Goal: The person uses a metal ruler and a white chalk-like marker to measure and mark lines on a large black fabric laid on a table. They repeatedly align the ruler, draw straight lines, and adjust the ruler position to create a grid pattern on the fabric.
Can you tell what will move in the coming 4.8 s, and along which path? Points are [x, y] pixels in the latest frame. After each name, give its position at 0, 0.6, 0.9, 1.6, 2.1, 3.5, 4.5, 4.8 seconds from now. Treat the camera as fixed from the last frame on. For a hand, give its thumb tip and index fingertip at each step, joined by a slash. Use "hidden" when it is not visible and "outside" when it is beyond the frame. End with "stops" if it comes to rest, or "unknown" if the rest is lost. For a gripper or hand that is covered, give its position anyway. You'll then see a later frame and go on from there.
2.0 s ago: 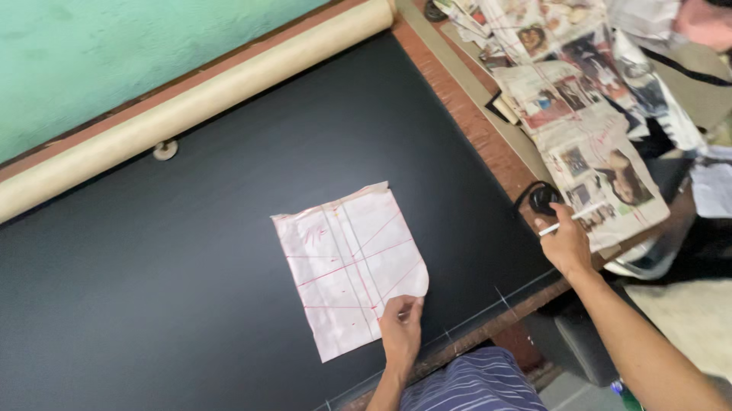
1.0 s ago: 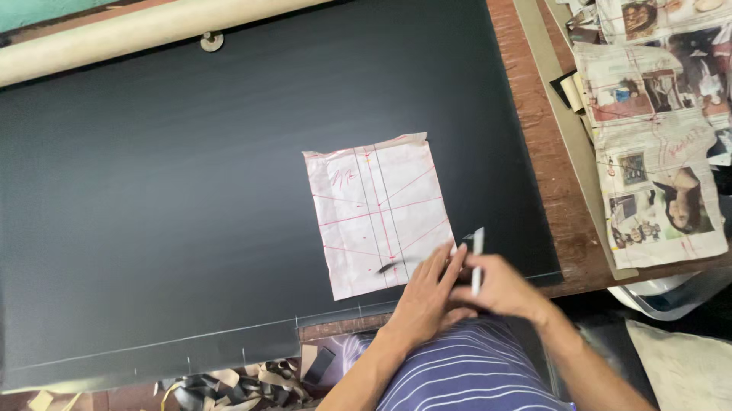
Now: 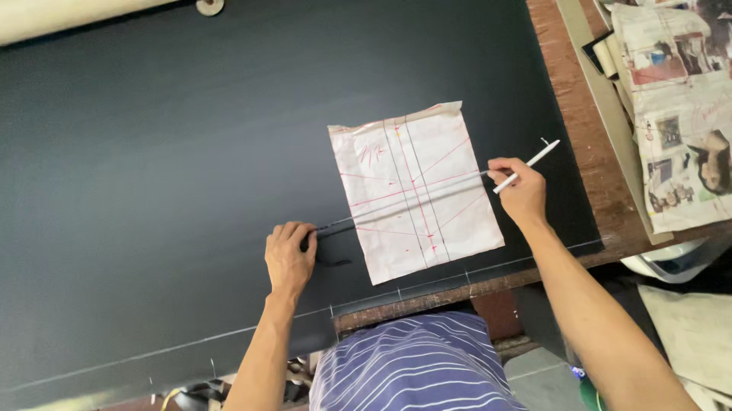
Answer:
black tape measure: [307, 240] [303, 222] [306, 221] [309, 220] [359, 246] [429, 260] [436, 264] [436, 264]
white marking pencil: [527, 167] [543, 223] [533, 238] [479, 249] [488, 171] [623, 214] [577, 234] [568, 235]
white paper pattern with red lines: [416, 192] [416, 192] [416, 192] [413, 188] [367, 135] stops
left hand: [313, 229]/[312, 226] [309, 214]/[309, 210] [312, 214]/[311, 210] [317, 214]/[315, 211] [367, 237]/[362, 238] [435, 256]/[432, 252] [439, 261]/[438, 257] [440, 261]/[438, 258]
right hand: [489, 169]/[491, 160] [509, 218]/[511, 206] [498, 239]/[500, 227] [454, 253]/[461, 231] [466, 172]/[473, 156] [627, 205]/[605, 198] [550, 226]/[546, 220] [542, 231]/[538, 222]

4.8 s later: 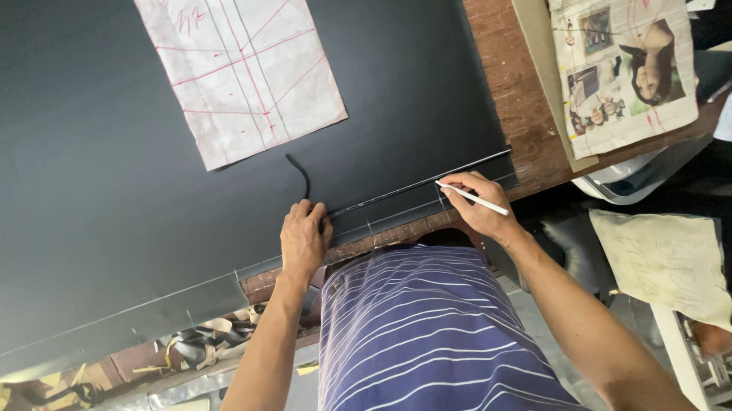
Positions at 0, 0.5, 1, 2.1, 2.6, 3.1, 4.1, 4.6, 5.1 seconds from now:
black tape measure: [320, 223] [320, 224] [317, 222] [246, 251] [247, 249] [247, 251] [251, 250] [252, 255] [237, 265]
white marking pencil: [472, 198] [471, 202] [465, 193] [468, 185] [470, 186] [470, 190] [399, 228] [391, 226] [431, 180]
left hand: [325, 219]/[323, 216] [324, 220]/[322, 216] [323, 222]/[321, 220] [256, 245]/[250, 240] [256, 244]/[252, 240] [257, 247]/[252, 243] [258, 245]/[253, 243] [259, 247]/[254, 245] [245, 259]/[241, 255]
right hand: [444, 190]/[441, 179] [443, 195]/[438, 187] [441, 193]/[437, 184] [445, 169]/[440, 155] [447, 171]/[440, 158] [446, 174]/[439, 160] [378, 226]/[372, 215] [370, 220]/[365, 209] [407, 162]/[401, 152]

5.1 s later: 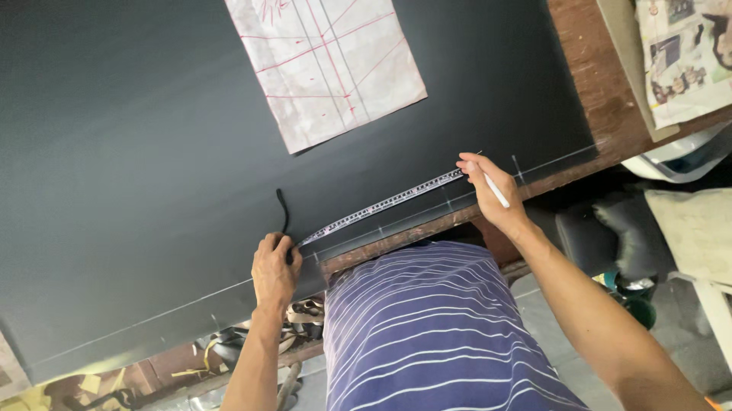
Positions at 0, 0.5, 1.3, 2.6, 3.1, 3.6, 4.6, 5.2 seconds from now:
black tape measure: [289, 253] [285, 250] [286, 253] [286, 248] [237, 259] [233, 255] [232, 255] [235, 249]
white marking pencil: [492, 185] [500, 172] [488, 175] [429, 217] [454, 206] [451, 208] [369, 237] [372, 232]
left hand: [293, 248]/[290, 244] [290, 243]/[287, 237] [291, 247]/[288, 242] [288, 245]/[286, 241] [246, 253]/[242, 248] [242, 248]/[238, 243] stops
right hand: [471, 164]/[461, 155] [474, 152]/[461, 149] [470, 152]/[458, 140] [407, 214]/[404, 207] [432, 188]/[423, 182] [430, 191]/[418, 186] [352, 237]/[346, 224] [353, 235]/[349, 225]

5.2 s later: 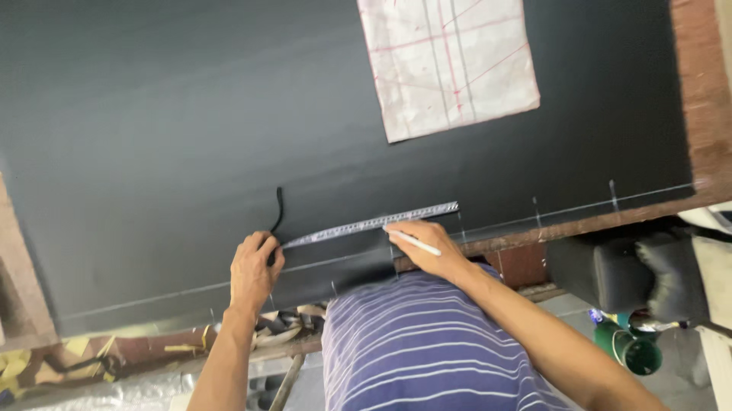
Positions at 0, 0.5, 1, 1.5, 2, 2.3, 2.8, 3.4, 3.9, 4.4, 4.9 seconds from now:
black tape measure: [271, 256] [282, 143] outside outside outside outside outside outside outside outside outside
white marking pencil: [413, 241] [596, 56] [463, 115] [505, 47] [541, 24] [544, 21] [541, 12] [540, 12] [537, 9] [524, 27] [521, 3]
white paper pattern with red lines: [447, 51] outside [378, 65] [388, 17] stops
left hand: [279, 252]/[275, 248] [295, 130]/[285, 132] outside outside outside outside outside outside outside outside outside
right hand: [394, 244]/[389, 234] [569, 47]/[592, 13] [447, 124]/[445, 97] [480, 54]/[480, 39] [516, 24]/[511, 13] [519, 21]/[518, 4] [520, 8]/outside [523, 7]/outside [519, 6]/outside [496, 37]/[497, 27] [481, 1]/outside

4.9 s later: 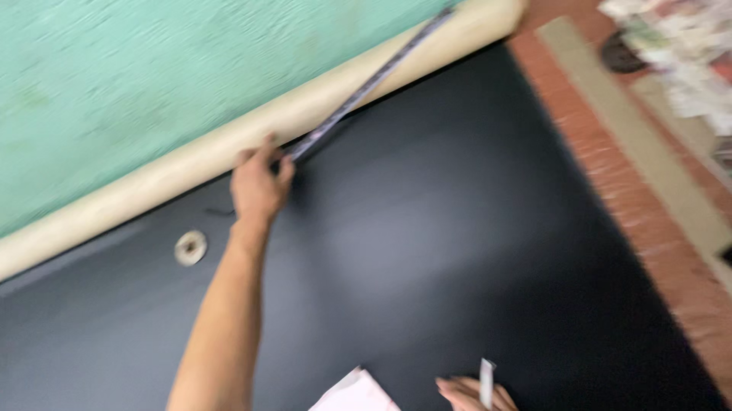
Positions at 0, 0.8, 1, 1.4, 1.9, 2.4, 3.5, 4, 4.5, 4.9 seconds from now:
black tape measure: [276, 166] [267, 189] [241, 211] [319, 189] [330, 153] [331, 155] [332, 164] [332, 166] [336, 165] [340, 165]
white marking pencil: [486, 384] [180, 293] [325, 318] [566, 245] [580, 248] [592, 240] [494, 117] [478, 130] [407, 160] [407, 160]
roll of black fabric with beige backing: [252, 137] [222, 176] [267, 123] stops
left hand: [287, 161]/[272, 137] [270, 184]/[264, 176] [248, 204]/[241, 201] [324, 181]/[318, 182] [338, 146]/[332, 145] [338, 149]/[333, 146] [337, 161]/[335, 155] stops
right hand: [443, 384]/[437, 368] [167, 306]/[154, 285] [306, 323]/[290, 305] [543, 231]/[542, 210] [557, 232]/[554, 213] [563, 220]/[568, 197] [468, 111]/[464, 108] [454, 122]/[450, 117] [385, 158]/[380, 146] [385, 156]/[381, 148]

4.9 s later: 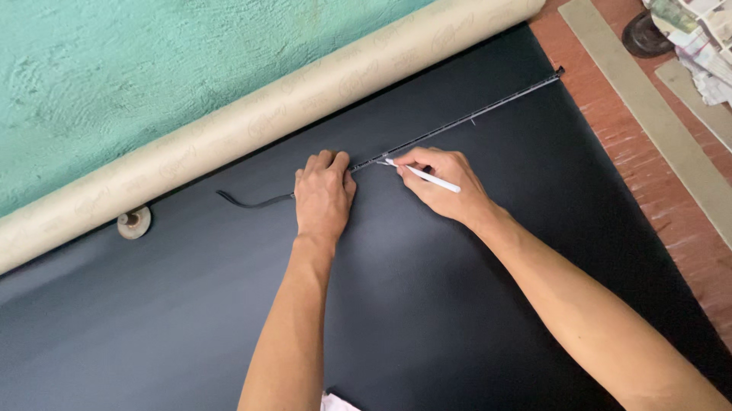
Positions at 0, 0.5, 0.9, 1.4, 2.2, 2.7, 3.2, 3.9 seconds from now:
black tape measure: [344, 176] [344, 177] [343, 177] [347, 179] [167, 274] [154, 278] [119, 276] [120, 275]
white marking pencil: [423, 175] [428, 176] [418, 184] [420, 170] [410, 148] [311, 215] [316, 214] [321, 217]
left hand: [346, 171]/[344, 161] [347, 172]/[345, 163] [346, 172]/[345, 160] [348, 173]/[347, 165] [185, 264]/[183, 257] [172, 266]/[163, 259] [146, 266]/[133, 262] [151, 270]/[136, 267]
right hand: [400, 170]/[394, 160] [402, 170]/[397, 159] [397, 173]/[393, 158] [402, 162]/[402, 133] [394, 147]/[387, 134] [312, 208]/[289, 193] [311, 213]/[295, 197] [308, 212]/[294, 196]

